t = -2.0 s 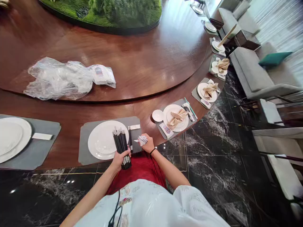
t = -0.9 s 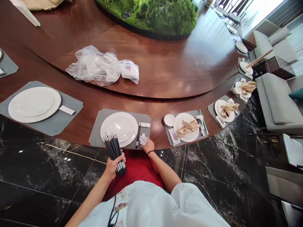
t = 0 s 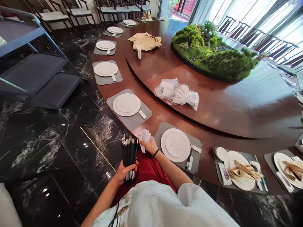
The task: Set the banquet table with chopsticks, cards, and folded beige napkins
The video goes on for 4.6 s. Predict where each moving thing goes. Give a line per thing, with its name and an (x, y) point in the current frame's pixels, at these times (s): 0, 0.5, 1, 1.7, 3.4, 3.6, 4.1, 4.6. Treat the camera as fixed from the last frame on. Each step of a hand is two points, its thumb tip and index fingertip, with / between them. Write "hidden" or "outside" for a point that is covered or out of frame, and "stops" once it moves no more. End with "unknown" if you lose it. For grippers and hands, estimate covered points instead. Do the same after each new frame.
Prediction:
bundle of black chopsticks: (129, 158) (120, 127) (122, 110) (123, 116) (121, 116) (123, 113) (127, 114) (126, 115)
stack of white paper packets: (145, 136) (137, 112) (146, 110) (145, 116) (142, 113) (143, 114) (142, 117) (140, 117)
left hand: (135, 165)/(136, 161) (124, 130)/(126, 129) (125, 114)/(125, 115) (121, 121)/(121, 121) (121, 120)/(123, 120) (124, 117)/(127, 117) (129, 119)/(130, 118) (127, 118)/(130, 118)
right hand: (139, 142)/(140, 137) (129, 116)/(133, 114) (139, 110)/(142, 111) (141, 116)/(143, 116) (138, 114)/(141, 112) (137, 112)/(139, 114) (137, 113)/(139, 116) (134, 116)/(137, 116)

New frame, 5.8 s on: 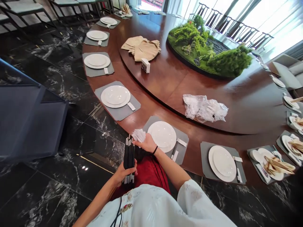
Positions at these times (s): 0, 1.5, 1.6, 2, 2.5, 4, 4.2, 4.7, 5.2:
bundle of black chopsticks: (129, 160) (110, 108) (111, 108) (112, 108) (109, 106) (112, 106) stops
stack of white paper packets: (139, 135) (136, 102) (136, 102) (136, 108) (137, 103) (120, 115) (116, 115) (118, 113) (125, 107)
left hand: (136, 168)/(136, 162) (106, 112)/(107, 111) (107, 113)/(108, 113) (109, 113)/(108, 113) (108, 110)/(107, 111) (110, 111)/(113, 112) stops
right hand: (134, 142)/(134, 138) (132, 103)/(135, 103) (132, 104)/(136, 103) (131, 108)/(134, 108) (132, 104)/(137, 105) (118, 116)/(120, 116) (114, 115)/(118, 116) (117, 113)/(120, 112) (124, 109)/(127, 107)

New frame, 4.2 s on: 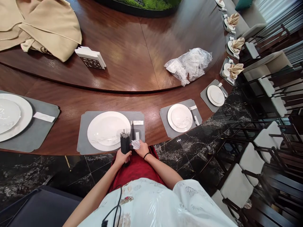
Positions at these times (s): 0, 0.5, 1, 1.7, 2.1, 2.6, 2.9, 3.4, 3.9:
bundle of black chopsticks: (125, 144) (125, 146) (124, 146) (123, 148) (114, 156) (65, 181) (29, 181) outside outside
stack of white paper packets: (136, 144) (136, 142) (131, 130) (138, 138) (138, 137) (61, 151) (34, 136) (52, 104) (49, 128)
left hand: (131, 151)/(130, 147) (131, 152)/(130, 147) (132, 152)/(131, 146) (130, 154)/(129, 148) (122, 158)/(123, 154) (71, 181)/(79, 173) (38, 176)/(49, 173) outside outside
right hand: (135, 147)/(136, 143) (135, 144)/(135, 139) (134, 133)/(132, 127) (138, 141)/(140, 138) (135, 139)/(137, 135) (54, 166)/(59, 159) (25, 150)/(34, 144) (46, 110)/(53, 107) (40, 134)/(49, 130)

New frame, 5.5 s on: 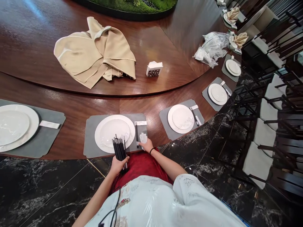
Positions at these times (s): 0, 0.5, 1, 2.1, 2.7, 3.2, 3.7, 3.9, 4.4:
bundle of black chopsticks: (120, 151) (121, 151) (127, 143) (119, 157) (76, 182) (22, 194) outside (7, 147) outside
stack of white paper packets: (143, 138) (148, 134) (143, 136) hidden (79, 145) (21, 156) (55, 113) (55, 115) (50, 132)
pair of black chopsticks: hidden hidden hidden hidden hidden (20, 188) (41, 135) stops
left hand: (129, 157)/(127, 157) (130, 155)/(128, 154) (137, 145)/(135, 146) (129, 154)/(127, 155) (86, 182)/(89, 174) (24, 192)/(38, 181) (2, 156)/(8, 154) (12, 153)/(19, 149) outside/(9, 149)

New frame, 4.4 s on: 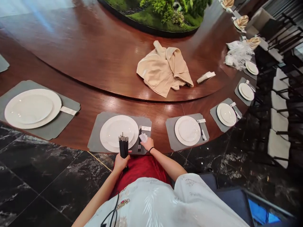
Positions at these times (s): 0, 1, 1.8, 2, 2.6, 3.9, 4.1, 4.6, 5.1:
bundle of black chopsticks: (124, 149) (110, 156) (113, 155) (112, 155) (112, 155) (60, 166) (37, 158) outside outside
stack of white paper packets: (143, 137) (144, 142) (153, 137) (155, 136) (149, 143) (66, 137) (54, 126) (72, 102) (65, 113)
pair of black chopsticks: hidden hidden hidden hidden hidden hidden (28, 152) (41, 117) (37, 115)
white paper packet: hidden hidden (147, 138) (149, 139) hidden (140, 142) stops
left hand: (130, 155)/(131, 152) (117, 165)/(118, 160) (120, 163)/(120, 160) (119, 164)/(120, 161) (119, 164)/(119, 160) (67, 168)/(74, 162) (44, 157)/(51, 154) (7, 134)/(12, 134) outside
right hand: (141, 142)/(143, 140) (138, 144)/(142, 143) (149, 140)/(151, 138) (152, 140)/(155, 138) (151, 147)/(153, 143) (55, 147)/(62, 143) (41, 134)/(48, 132) (65, 106)/(70, 106) unknown

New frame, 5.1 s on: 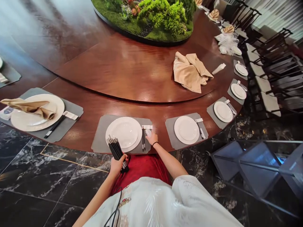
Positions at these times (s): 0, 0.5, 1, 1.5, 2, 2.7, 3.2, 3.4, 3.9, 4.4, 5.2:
bundle of black chopsticks: (117, 153) (116, 148) (116, 149) (117, 151) (118, 151) (121, 155) (95, 166) (62, 177) (2, 177) outside outside
stack of white paper packets: (144, 133) (143, 143) (142, 144) (141, 149) (153, 139) (147, 141) (118, 137) (70, 146) (15, 144) (65, 125) hidden
left hand: (127, 154)/(124, 154) (125, 150)/(122, 149) (126, 151)/(123, 150) (126, 153)/(123, 151) (128, 153)/(124, 152) (130, 154)/(127, 153) (102, 167)/(104, 163) (69, 178)/(76, 172) (8, 176)/(23, 170) outside outside

